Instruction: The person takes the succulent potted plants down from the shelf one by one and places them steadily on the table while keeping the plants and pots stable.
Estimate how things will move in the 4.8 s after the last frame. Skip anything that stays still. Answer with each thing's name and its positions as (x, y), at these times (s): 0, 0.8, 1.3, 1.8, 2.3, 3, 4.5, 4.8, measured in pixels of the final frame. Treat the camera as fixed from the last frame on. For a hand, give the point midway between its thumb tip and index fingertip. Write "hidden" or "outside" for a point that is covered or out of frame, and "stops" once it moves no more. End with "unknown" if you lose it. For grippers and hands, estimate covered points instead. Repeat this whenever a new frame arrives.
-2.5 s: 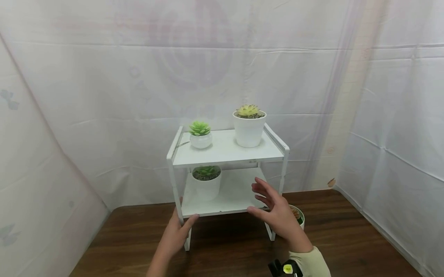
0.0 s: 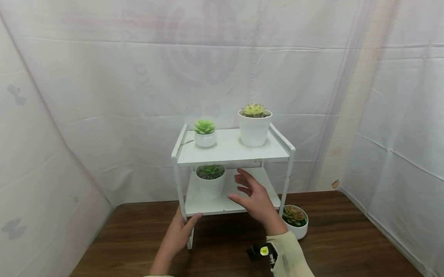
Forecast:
right hand: (228, 183) (225, 179) (222, 178) (219, 178) (216, 177) (211, 174) (207, 173) (207, 174)

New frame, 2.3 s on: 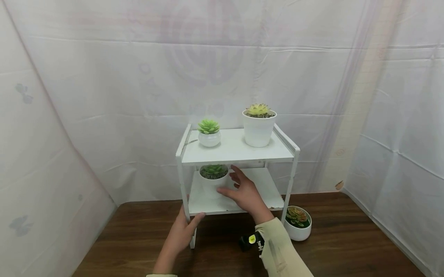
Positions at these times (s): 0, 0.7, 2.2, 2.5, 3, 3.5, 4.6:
green succulent in tall white pot: (214, 180) (214, 181) (214, 181) (214, 181) (214, 181) (215, 182) (222, 185)
right hand: (219, 177) (215, 174) (211, 173) (210, 173) (210, 174) (210, 175) (216, 178)

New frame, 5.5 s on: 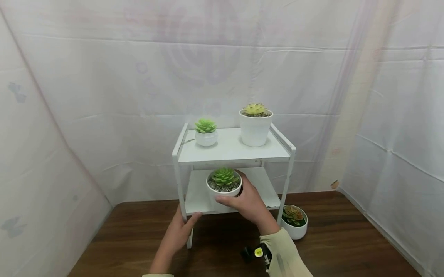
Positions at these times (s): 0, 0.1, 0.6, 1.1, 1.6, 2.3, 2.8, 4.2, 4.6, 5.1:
green succulent in tall white pot: (224, 189) (225, 189) (230, 193) (233, 196) (239, 201) (247, 206) (255, 209) (275, 220) (278, 223) (285, 227)
right hand: (218, 183) (219, 183) (224, 187) (228, 191) (233, 196) (241, 200) (249, 205) (271, 215) (274, 218) (280, 223)

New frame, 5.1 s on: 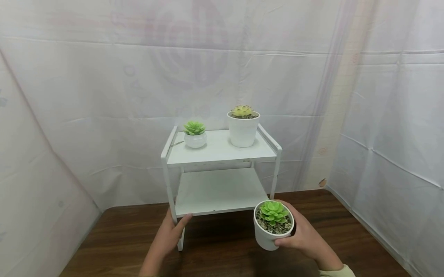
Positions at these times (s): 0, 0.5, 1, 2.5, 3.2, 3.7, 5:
green succulent in tall white pot: (273, 225) (279, 229) (286, 232) (298, 242) (299, 246) stops
right hand: (268, 221) (274, 225) (282, 228) (294, 237) (295, 240) stops

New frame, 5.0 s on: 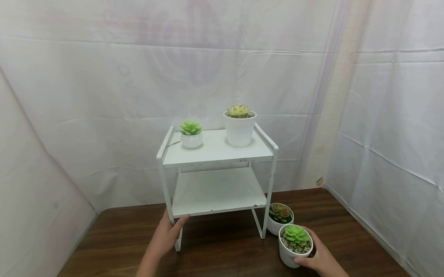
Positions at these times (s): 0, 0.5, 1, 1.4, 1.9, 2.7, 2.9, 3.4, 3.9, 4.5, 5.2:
right hand: (293, 241) (293, 240) (296, 239) (300, 232) (303, 223) (300, 210) (299, 207) (296, 200) (294, 193) (291, 185) (288, 176)

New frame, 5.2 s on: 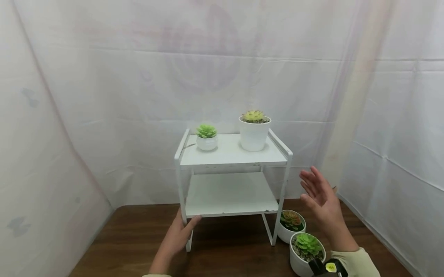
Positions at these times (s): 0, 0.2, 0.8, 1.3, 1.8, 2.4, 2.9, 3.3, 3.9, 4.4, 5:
right hand: (302, 182) (302, 178) (298, 168) (292, 162) (282, 157) (276, 153) (272, 152) (270, 151) (268, 153) stops

